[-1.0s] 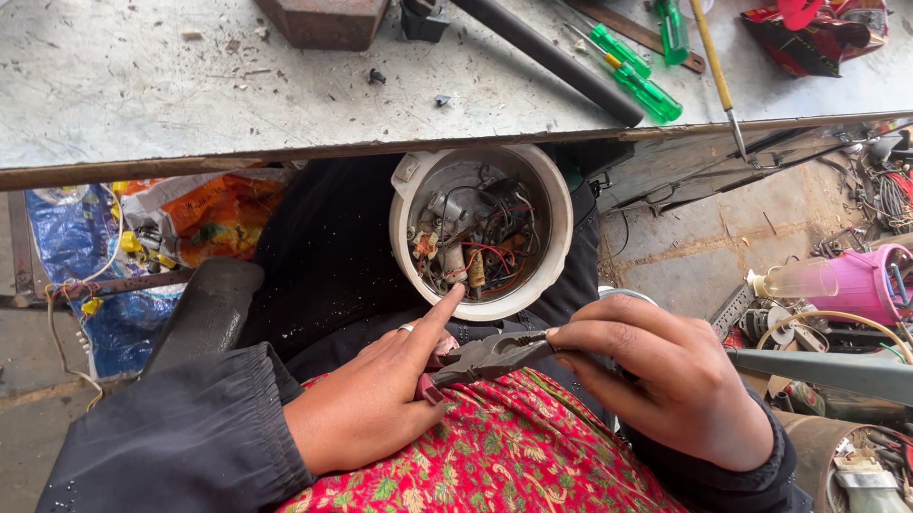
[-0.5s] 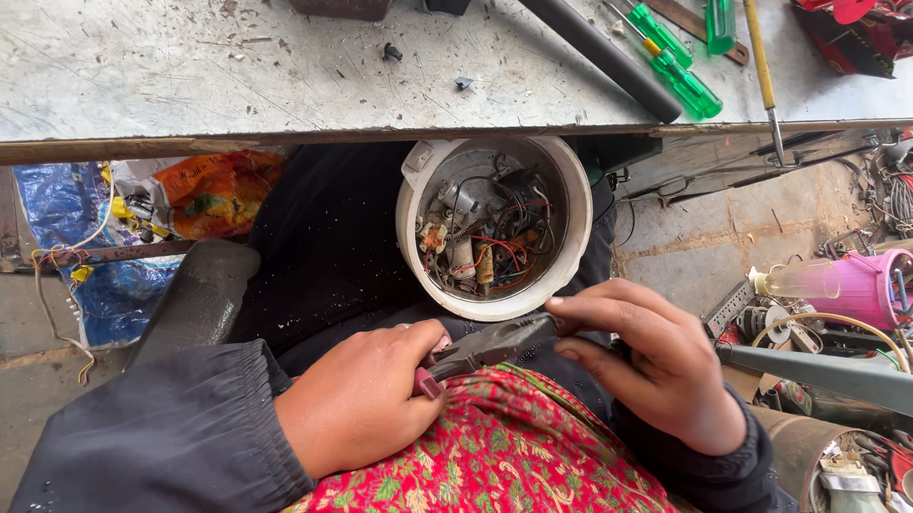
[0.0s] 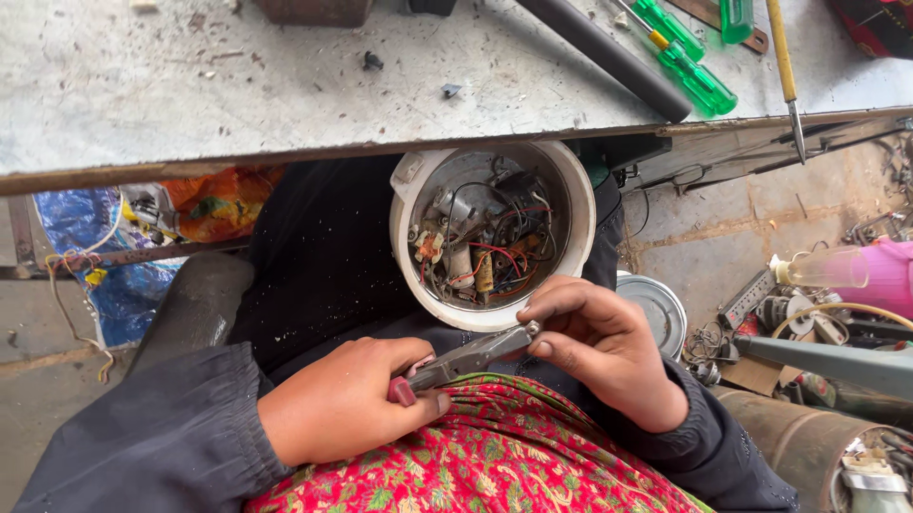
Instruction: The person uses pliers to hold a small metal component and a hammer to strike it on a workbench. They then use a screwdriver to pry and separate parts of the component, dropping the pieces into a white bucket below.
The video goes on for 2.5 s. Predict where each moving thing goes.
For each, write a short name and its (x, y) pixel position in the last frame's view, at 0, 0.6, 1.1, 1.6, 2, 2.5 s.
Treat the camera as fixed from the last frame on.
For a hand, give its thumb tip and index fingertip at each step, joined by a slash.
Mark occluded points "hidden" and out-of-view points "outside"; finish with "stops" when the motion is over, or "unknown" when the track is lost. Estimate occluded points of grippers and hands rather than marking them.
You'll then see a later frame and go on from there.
red-handled metal pliers: (456, 365) (439, 372) (433, 364) (435, 366) (434, 358) (435, 356)
small metal component: (532, 329) (513, 349) (507, 342) (509, 343) (506, 332) (508, 325)
left hand: (445, 407)/(422, 398) (425, 436)/(411, 419) (418, 431)/(405, 423) (421, 432)/(407, 418) (419, 427)/(404, 416) (422, 420)/(407, 409)
right hand: (539, 345)/(530, 316) (524, 372)/(513, 338) (517, 366)/(513, 327) (521, 364)/(516, 332) (514, 358)/(520, 306) (519, 350)/(517, 304)

